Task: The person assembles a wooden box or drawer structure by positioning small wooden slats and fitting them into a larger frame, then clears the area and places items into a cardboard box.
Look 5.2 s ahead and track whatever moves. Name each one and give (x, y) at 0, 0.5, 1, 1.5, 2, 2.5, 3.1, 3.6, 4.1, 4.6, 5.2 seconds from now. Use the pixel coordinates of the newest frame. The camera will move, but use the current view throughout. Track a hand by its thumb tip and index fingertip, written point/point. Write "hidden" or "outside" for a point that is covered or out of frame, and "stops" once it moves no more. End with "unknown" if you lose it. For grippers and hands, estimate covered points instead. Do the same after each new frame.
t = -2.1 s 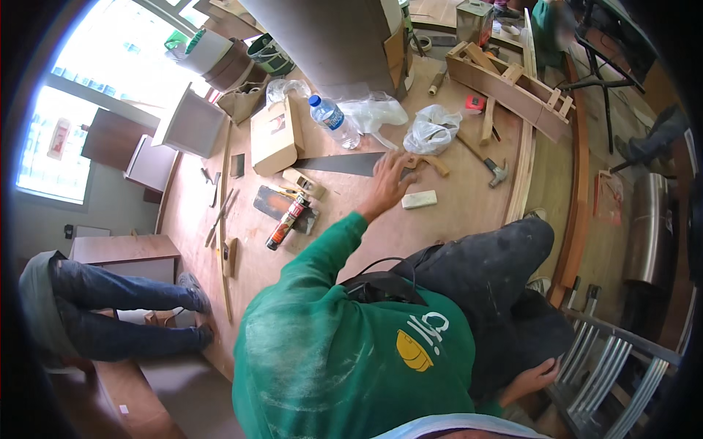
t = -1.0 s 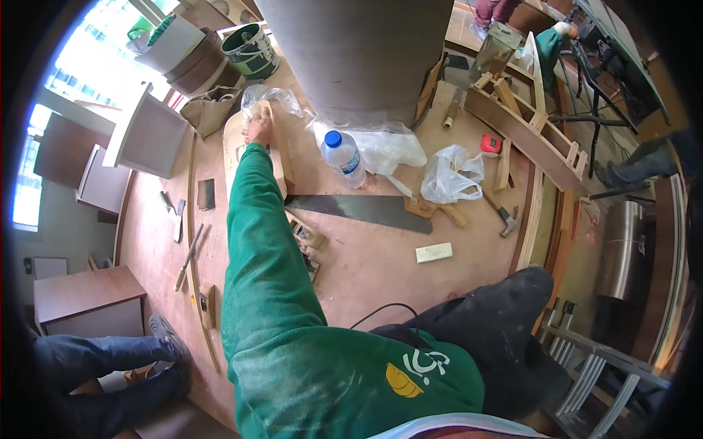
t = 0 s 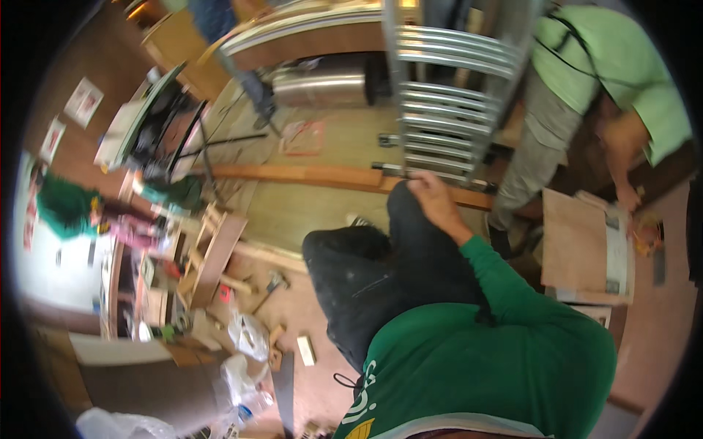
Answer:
crumpled clear plastic bag: (123, 425) (384, 165) (369, 213) (358, 225) (348, 199) (343, 192) (336, 208) (324, 190) (321, 191) (327, 194) (332, 195)
right hand: (413, 184)/(414, 177) (370, 238)/(357, 197) (356, 240)/(356, 204) (348, 225)/(345, 220) (348, 212)/(364, 195) (349, 215)/(348, 203) (346, 196)/(361, 173) (332, 227)/(338, 222) (491, 215)/(505, 207) (530, 241)/(551, 258) (531, 249)/(528, 265)

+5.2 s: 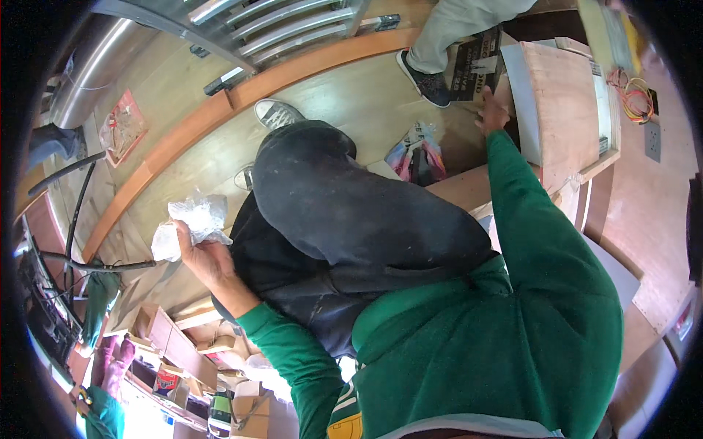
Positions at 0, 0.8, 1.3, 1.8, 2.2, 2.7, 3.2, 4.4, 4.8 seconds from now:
crumpled clear plastic bag: (192, 224) (197, 224) (200, 223) (193, 211) (191, 212) (196, 214) (299, 232) (376, 151) (381, 146)
brown cardboard box with black printed side: (481, 68) (482, 71) (466, 90) (432, 93) (451, 107) (451, 109) (446, 120) (427, 106) (431, 105)
left hand: (175, 224)/(178, 208) (178, 225)/(183, 210) (179, 220)/(184, 202) (174, 208)/(176, 195) (179, 211)/(178, 200) (189, 209)/(193, 195) (315, 219)/(276, 165) (376, 138)/(357, 116) (375, 132)/(361, 124)
right hand: (488, 90)/(486, 105) (500, 107)/(505, 106) (483, 131)/(487, 132) (385, 140)/(387, 139) (406, 90)/(418, 89) (429, 118)/(427, 125) (436, 144)/(439, 156) (448, 30)/(447, 19) (423, 106)/(426, 94)

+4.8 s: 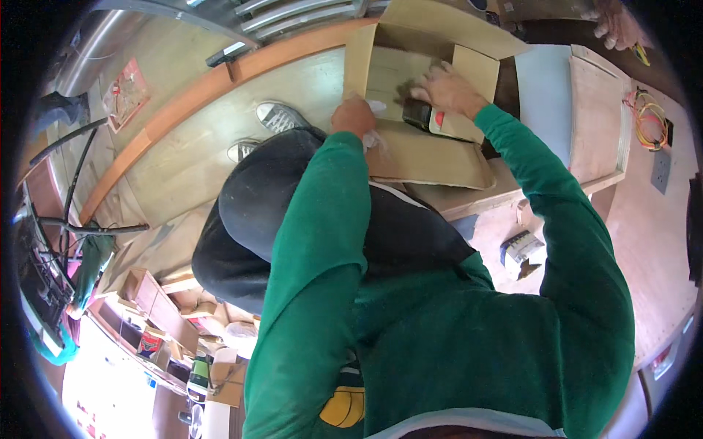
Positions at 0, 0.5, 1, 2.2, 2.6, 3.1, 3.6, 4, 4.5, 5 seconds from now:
crumpled clear plastic bag: (373, 130) (373, 123) (376, 108) (227, 92) (142, 168) (141, 251) (135, 238) (155, 296) (164, 239) (165, 217)
brown cardboard box with black printed side: (424, 93) (429, 98) (422, 94) (349, 66) (235, 91) (173, 144) (183, 141) (166, 177) (185, 153) (195, 149)
black and yellow contact adhesive can with red cap: (426, 116) (436, 118) (437, 120) (551, 198) (462, 96) (483, 76) (491, 80) (486, 80) stops
left hand: (368, 115)/(355, 105) (365, 108)/(353, 103) (362, 112)/(353, 107) (237, 67)/(220, 64) (149, 167)/(134, 164) (150, 249)/(145, 256) (150, 243)/(146, 238) (143, 263)/(143, 275) (177, 253)/(178, 259) (168, 208)/(164, 214)
right hand: (418, 93)/(424, 81) (465, 125)/(464, 105) (463, 129)/(464, 128) (566, 172)/(578, 184) (460, 91)/(473, 98) (482, 79)/(494, 81) (492, 94)/(503, 84) (478, 103)/(507, 91) (488, 114)/(492, 110) (470, 89)/(477, 76)

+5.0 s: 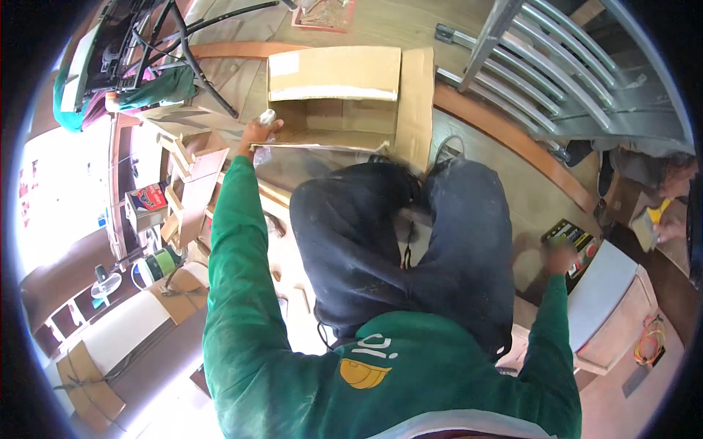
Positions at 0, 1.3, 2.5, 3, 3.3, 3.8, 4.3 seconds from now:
crumpled clear plastic bag: (266, 125) (296, 121) hidden (360, 91) (328, 120) stops
brown cardboard box with black printed side: (346, 106) (376, 130) (368, 89) (347, 94) (336, 93) (318, 115) (320, 96)
left hand: (283, 123)/(270, 123) (307, 121)/(298, 120) (322, 97)/(332, 100) (341, 99)/(312, 75) (307, 125)/(264, 127) (298, 142)/(292, 147) (295, 135)/(295, 137)
right hand: (555, 244)/(565, 238) (386, 72)/(390, 66) (404, 48)/(406, 49) (394, 57)/(400, 54) (371, 57)/(378, 52) (338, 88)/(345, 75) (361, 114)/(349, 107)

